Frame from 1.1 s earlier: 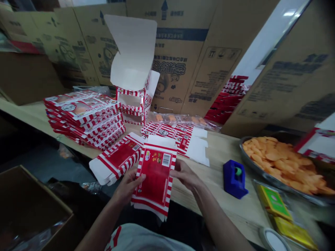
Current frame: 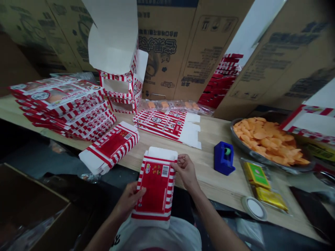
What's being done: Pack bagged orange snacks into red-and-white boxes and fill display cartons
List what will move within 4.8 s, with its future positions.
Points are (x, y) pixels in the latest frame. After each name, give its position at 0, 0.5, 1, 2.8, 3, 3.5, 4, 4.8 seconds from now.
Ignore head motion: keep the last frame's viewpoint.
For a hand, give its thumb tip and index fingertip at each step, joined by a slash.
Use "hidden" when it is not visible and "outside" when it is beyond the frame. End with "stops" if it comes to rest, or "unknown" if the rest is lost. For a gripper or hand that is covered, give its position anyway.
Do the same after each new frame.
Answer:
red-and-white striped snack box: (155, 186) (158, 195) (157, 202) (158, 202) (158, 201) (160, 202) (161, 206) (157, 167)
left hand: (149, 190)/(153, 188) (150, 168)/(151, 159) (151, 172)/(149, 163) (153, 176)/(152, 171) (155, 176)/(153, 170) (157, 177)/(155, 173) (160, 178)/(160, 175) (143, 167)/(136, 153)
right hand: (171, 162)/(178, 158) (173, 169)/(172, 165) (170, 174)/(168, 171) (233, 161)/(229, 163) (230, 160)/(227, 162) (224, 169)/(222, 175) (164, 178)/(167, 177) (165, 159)/(162, 157)

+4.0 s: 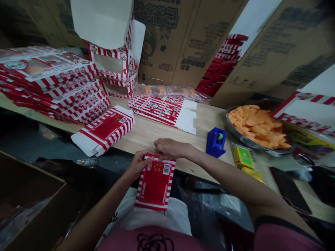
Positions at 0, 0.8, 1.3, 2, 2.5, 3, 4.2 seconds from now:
red-and-white striped snack box: (155, 183) (152, 149) (148, 147) (143, 144) (144, 147) (145, 147) (145, 151)
clear bag of orange snacks: hidden (164, 84) (165, 84) (176, 108) (181, 136) stops
left hand: (155, 158)/(155, 156) (139, 150)/(132, 137) unknown
right hand: (159, 159)/(163, 158) (161, 143)/(158, 141) (160, 83)/(160, 82) (174, 99)/(171, 101) (165, 133)/(160, 134) (187, 131)/(184, 132) (191, 134)/(189, 137)

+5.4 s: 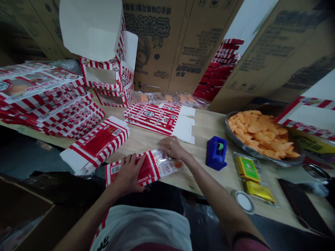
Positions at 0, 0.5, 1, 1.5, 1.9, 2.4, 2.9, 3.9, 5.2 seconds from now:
red-and-white striped snack box: (133, 171) (133, 171) (137, 170) (138, 173) (137, 174) (135, 172) (149, 200) (148, 212) (147, 212)
left hand: (141, 186)/(143, 156) (142, 183)/(142, 155) (146, 184)/(145, 155) (146, 188)/(148, 159) (147, 188)/(148, 159) (148, 181)/(144, 154) (143, 184)/(135, 164) (143, 179)/(144, 182) (146, 178)/(143, 177)
right hand: (165, 148)/(163, 148) (165, 145)/(163, 149) (162, 148)/(162, 150) (163, 153)/(161, 158) (170, 146)/(170, 146) (164, 164)/(163, 165) (161, 177)/(163, 166) (163, 177)/(161, 179) (183, 173)/(185, 162)

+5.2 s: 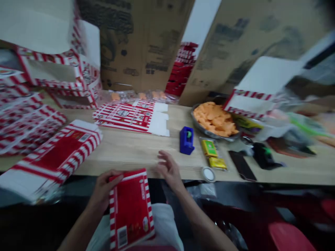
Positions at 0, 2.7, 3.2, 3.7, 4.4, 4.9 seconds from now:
red-and-white striped snack box: (131, 208) (132, 167) outside outside outside outside
red-and-white striped snack box: (55, 155) (55, 155) (55, 155) (55, 155) (61, 150) (80, 151)
left hand: (127, 176)/(124, 176) (103, 171)/(113, 162) outside outside (79, 157)/(48, 135) (71, 153)/(80, 151)
right hand: (161, 163)/(163, 153) (137, 166)/(136, 161) unknown

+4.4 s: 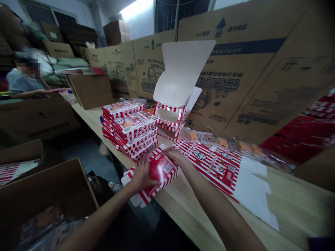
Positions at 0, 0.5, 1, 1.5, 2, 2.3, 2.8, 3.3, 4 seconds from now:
red-and-white striped snack box: (153, 172) (186, 196) outside outside outside outside outside outside outside
left hand: (159, 183)/(149, 154) (173, 189)/(174, 187) (211, 231)/(208, 215) outside/(218, 245) outside/(197, 216) (203, 245)/(201, 239) (204, 248)/(199, 234) outside outside
right hand: (157, 152)/(161, 155) (186, 171)/(194, 180) (250, 210)/(247, 195) outside outside/(247, 248) outside outside outside outside

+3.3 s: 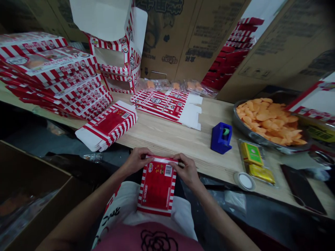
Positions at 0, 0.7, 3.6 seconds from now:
red-and-white striped snack box: (158, 185) (159, 183) (137, 168)
left hand: (154, 158)/(155, 158) (155, 154)/(156, 157) (153, 142)/(153, 140)
right hand: (170, 161)/(172, 161) (173, 158)/(173, 162) (217, 148)/(217, 153)

